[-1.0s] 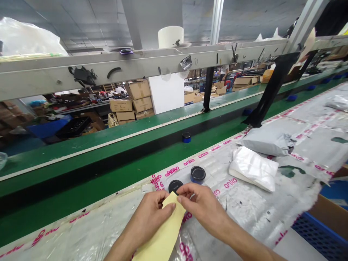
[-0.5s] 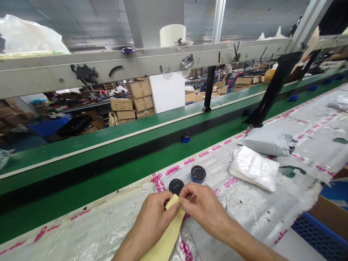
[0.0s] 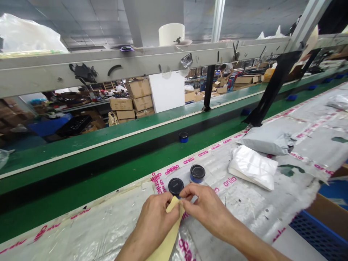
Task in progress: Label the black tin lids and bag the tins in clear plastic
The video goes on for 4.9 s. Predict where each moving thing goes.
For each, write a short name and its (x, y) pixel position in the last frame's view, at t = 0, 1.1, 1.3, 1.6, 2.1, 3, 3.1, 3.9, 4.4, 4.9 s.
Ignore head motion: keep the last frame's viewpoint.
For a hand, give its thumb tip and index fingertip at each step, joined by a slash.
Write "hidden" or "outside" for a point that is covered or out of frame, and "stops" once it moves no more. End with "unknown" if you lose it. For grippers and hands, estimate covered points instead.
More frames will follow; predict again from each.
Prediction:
yellow label backing sheet: (169, 233) (170, 234) (161, 234) (168, 216) stops
left hand: (175, 206)/(173, 215) (172, 214)/(171, 222) (161, 217)/(163, 214) (178, 195)/(175, 174) (199, 182)/(199, 166) (199, 178)/(202, 165) stops
right hand: (185, 201)/(180, 201) (188, 207)/(185, 210) (191, 199)/(190, 200) (206, 173)/(205, 175) (208, 170)/(209, 172) (209, 172)/(208, 173) stops

